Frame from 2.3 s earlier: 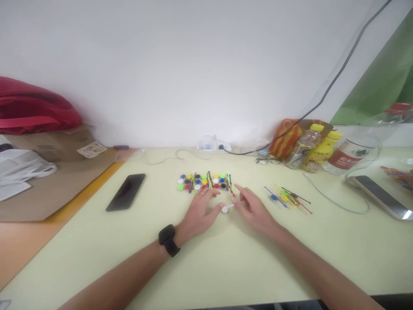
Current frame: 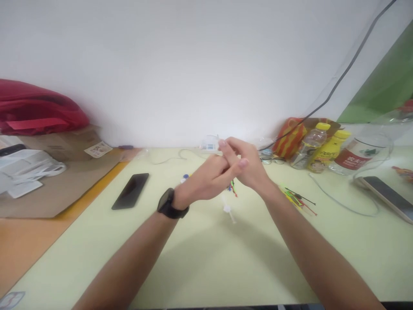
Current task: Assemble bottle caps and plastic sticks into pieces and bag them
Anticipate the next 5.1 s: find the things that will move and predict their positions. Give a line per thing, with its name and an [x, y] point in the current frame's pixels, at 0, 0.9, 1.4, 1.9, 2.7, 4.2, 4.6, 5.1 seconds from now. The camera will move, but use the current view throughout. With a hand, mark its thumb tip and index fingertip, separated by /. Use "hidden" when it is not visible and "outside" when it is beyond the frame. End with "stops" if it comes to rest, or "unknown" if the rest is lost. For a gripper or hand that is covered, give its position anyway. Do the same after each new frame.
white cap with white stick: [227, 208] [227, 208] [227, 208] [227, 208] [254, 204] hidden [273, 190] [273, 190]
red bottle cap: [219, 186] [219, 186] [219, 186] [219, 186] [219, 186] [227, 211] stops
red plastic stick: [234, 190] [234, 190] [234, 190] [234, 190] [234, 190] [239, 184] [227, 202] [227, 211]
left hand: [247, 160]/[224, 177] [260, 172]/[252, 144] [255, 175]/[266, 139] unknown
right hand: [220, 140]/[225, 159] [233, 128]/[218, 137] [204, 169]/[196, 152] unknown

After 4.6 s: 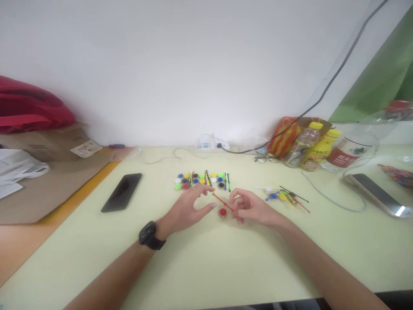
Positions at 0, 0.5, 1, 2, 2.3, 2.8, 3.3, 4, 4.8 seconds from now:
red plastic stick: [223, 202] [223, 211] [226, 211] [224, 210] stops
left hand: [215, 204]/[216, 193] [220, 212]/[226, 214] [224, 222]/[225, 217] [223, 221]/[227, 203] [224, 227]/[231, 209] [223, 212]/[224, 212] [223, 210]/[220, 212] [217, 209]/[224, 202] [213, 198]/[217, 193]
right hand: [236, 217]/[234, 207] [235, 212]/[230, 210] [237, 213]/[230, 209] [235, 200]/[233, 198] [234, 206]/[227, 196] [227, 212]/[224, 212] [226, 208]/[224, 210] [234, 196]/[236, 202] [241, 184]/[257, 204]

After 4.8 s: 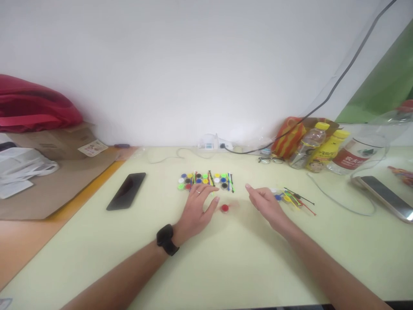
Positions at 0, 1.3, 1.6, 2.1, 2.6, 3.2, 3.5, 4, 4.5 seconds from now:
black plastic stick: [232, 181] [237, 182] [237, 183] [237, 183] [238, 182] [247, 177] [240, 181] [230, 198] [234, 206]
left hand: [216, 199]/[220, 193] [208, 192]/[211, 191] stops
right hand: [245, 185]/[261, 205] [237, 193]/[232, 197] [238, 192]/[233, 193] [239, 191]/[233, 186] [238, 191]/[233, 187] [252, 183]/[247, 183] [245, 188]/[241, 187] [238, 198]/[230, 198] [241, 206]/[231, 209]

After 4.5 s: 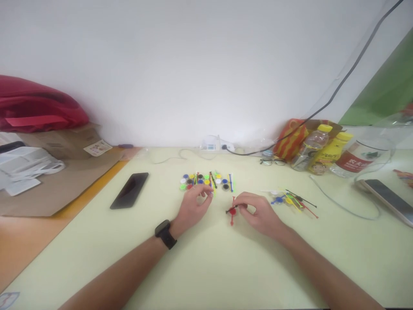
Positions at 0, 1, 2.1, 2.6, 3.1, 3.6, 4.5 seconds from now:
red bottle cap: [232, 211] hidden [283, 212] stops
red plastic stick: [232, 211] [285, 214] stops
black plastic stick: [236, 207] [257, 188] [274, 190] [239, 183] [239, 187] [236, 193] [236, 191]
blue cap with blue stick: [279, 200] [250, 194] [272, 197] [284, 201] stops
left hand: [210, 195]/[213, 193] [211, 196]/[214, 194] [212, 198]/[216, 195] [212, 198]/[216, 195] [212, 199]/[216, 196] [214, 200]/[217, 195] [218, 203]/[221, 197]
right hand: [243, 207]/[232, 210] [265, 189]/[259, 189] [278, 189]/[280, 196] [251, 188]/[246, 188] [247, 190]/[242, 194] [246, 195]/[241, 197] [243, 194]/[237, 194]

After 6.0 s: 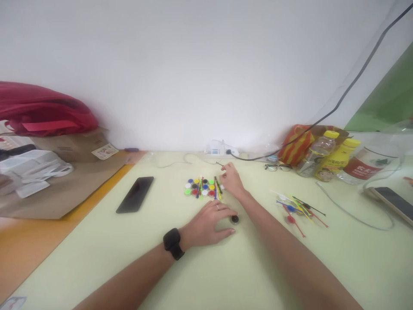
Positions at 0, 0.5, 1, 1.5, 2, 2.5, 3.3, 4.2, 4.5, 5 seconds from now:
black plastic stick: [221, 165] [232, 168] [237, 178] [232, 212] [235, 216] [234, 219] stops
left hand: [235, 233]/[240, 219] [234, 232]/[240, 219] [224, 210]/[225, 201] [228, 215]/[231, 210] [227, 217]/[229, 218] [230, 221]/[234, 222] [225, 222]/[233, 210] [220, 204]/[223, 201] stops
right hand: [223, 175]/[220, 171] [235, 178]/[232, 175] [244, 187]/[240, 191] [243, 211]/[241, 213] [245, 219]/[239, 221] [243, 223]/[236, 226] [242, 212]/[240, 206] [247, 204]/[257, 226] stops

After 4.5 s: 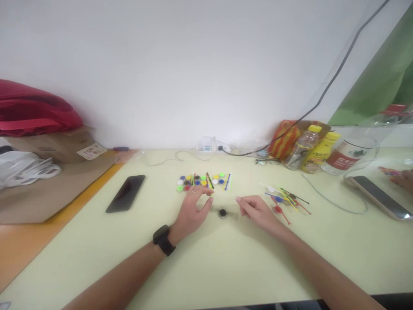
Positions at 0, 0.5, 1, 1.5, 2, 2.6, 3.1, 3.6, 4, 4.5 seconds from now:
red bottle cap: [278, 209] [278, 209] [278, 209] hidden hidden [254, 215] [252, 211] [237, 201] [235, 202] [220, 210]
red plastic stick: [280, 211] [280, 211] [280, 211] [280, 211] [269, 214] [256, 217] [249, 209] [237, 202] [234, 201] [223, 210]
left hand: [210, 198]/[213, 196] [210, 198]/[213, 196] [209, 198]/[212, 195] [210, 198]/[213, 195] [209, 198]/[213, 195] [210, 198]/[213, 195] [210, 199]/[213, 195] [211, 199]/[213, 196] [211, 200]/[215, 196] [225, 220]/[229, 209]
right hand: [236, 198]/[245, 217] [236, 198]/[245, 217] [236, 199]/[245, 217] [246, 199]/[253, 205] [245, 205]/[251, 209] [249, 195]/[249, 202] [253, 214]/[253, 211] [243, 206]/[238, 207] [243, 206]/[235, 205] [236, 215]/[228, 206]

